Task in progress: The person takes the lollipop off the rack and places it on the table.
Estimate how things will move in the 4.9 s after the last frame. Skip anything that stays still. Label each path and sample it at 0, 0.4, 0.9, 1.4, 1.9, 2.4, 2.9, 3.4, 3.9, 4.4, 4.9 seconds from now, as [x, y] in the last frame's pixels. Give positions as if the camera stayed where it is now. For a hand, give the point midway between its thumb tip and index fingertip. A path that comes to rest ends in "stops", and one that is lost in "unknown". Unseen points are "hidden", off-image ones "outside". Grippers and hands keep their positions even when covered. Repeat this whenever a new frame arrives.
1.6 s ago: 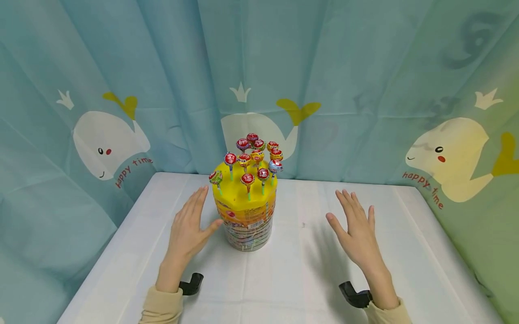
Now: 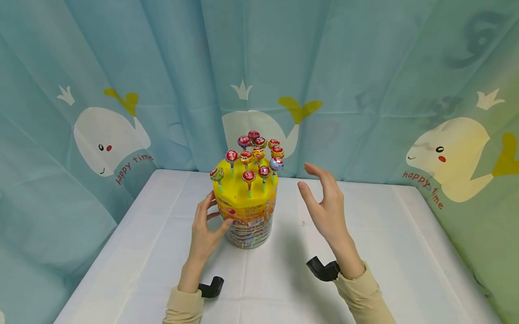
blue-wrapped lollipop: [277, 165] [277, 165] [277, 165] [276, 165] [278, 160] [292, 161] [298, 172] [298, 180] [296, 189] [295, 195] [294, 202]
right hand: [302, 175] [291, 170] [279, 169] [276, 167] [279, 163] [293, 164] [299, 176] [299, 184] [298, 192] [299, 199] [299, 204]

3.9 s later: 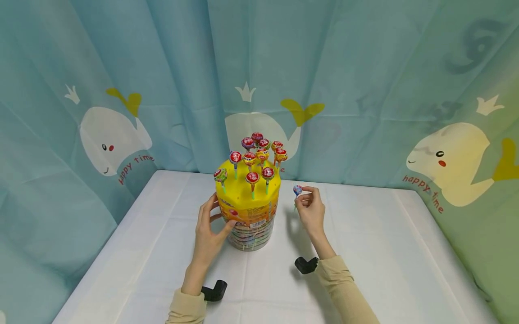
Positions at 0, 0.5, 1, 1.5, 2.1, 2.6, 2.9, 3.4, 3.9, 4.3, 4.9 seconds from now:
blue-wrapped lollipop: [298, 191] [297, 197] [295, 204] stops
right hand: [300, 194] [300, 201] [300, 206] [299, 208] [300, 209] [298, 202] [295, 196] [289, 183] [282, 178] [275, 178] [269, 180]

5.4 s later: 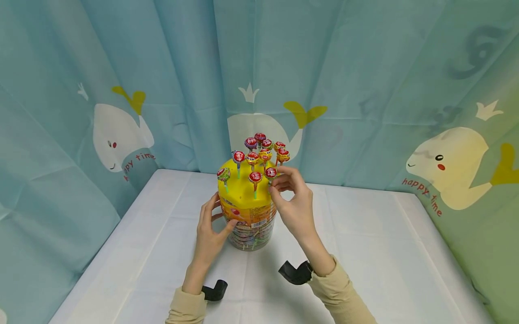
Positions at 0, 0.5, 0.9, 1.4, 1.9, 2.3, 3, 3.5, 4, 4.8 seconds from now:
green-wrapped lollipop: [271, 174] [271, 168] [283, 166] [296, 173] [303, 184] [305, 191] [306, 199] [306, 203] stops
right hand: [271, 179] [272, 175] [282, 172] [296, 179] [303, 190] [306, 198] [309, 205] [309, 208] stops

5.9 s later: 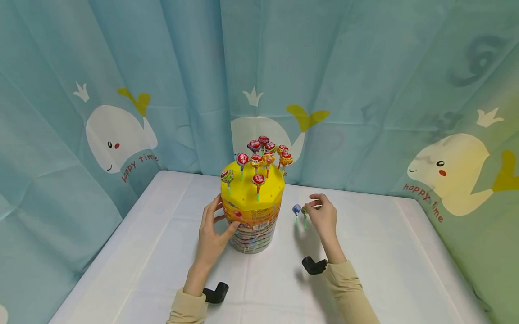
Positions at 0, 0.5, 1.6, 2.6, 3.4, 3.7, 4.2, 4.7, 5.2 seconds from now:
yellow-orange wrapped lollipop: [286, 159] [286, 159] [286, 159] [286, 159] [303, 158] [309, 165] [312, 180] [315, 192] [317, 201]
right hand: [309, 201] [306, 185] [288, 166] [286, 163] [300, 163] [307, 170] [312, 186] [316, 199] [319, 207]

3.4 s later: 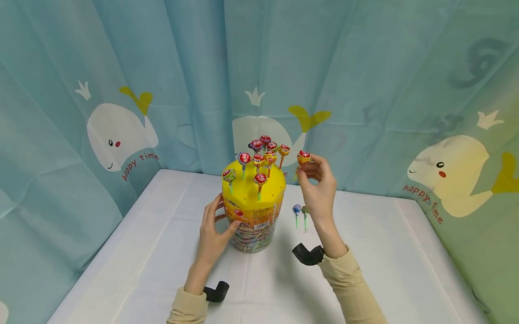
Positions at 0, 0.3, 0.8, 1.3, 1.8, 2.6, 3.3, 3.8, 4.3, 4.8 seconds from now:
yellow-orange wrapped lollipop: [304, 157] [310, 165] [313, 180] [315, 192] [317, 201] [315, 211] stops
right hand: [302, 163] [308, 170] [313, 186] [317, 199] [319, 207] [320, 216] [319, 218] [319, 217] [319, 208] [310, 194]

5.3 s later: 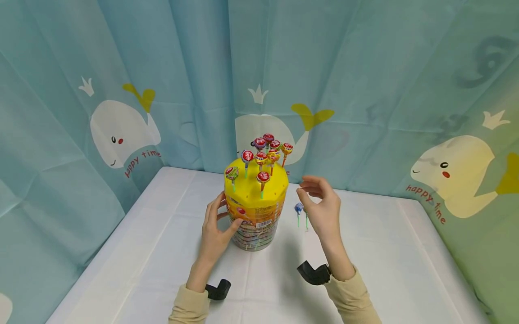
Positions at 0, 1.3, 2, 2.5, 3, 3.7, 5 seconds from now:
orange-wrapped lollipop with red top: [263, 177] [263, 177] [262, 177] [267, 174] [295, 178] [323, 188] [328, 205]
right hand: [301, 184] [266, 184] [264, 182] [267, 179] [294, 181] [322, 192] [331, 211]

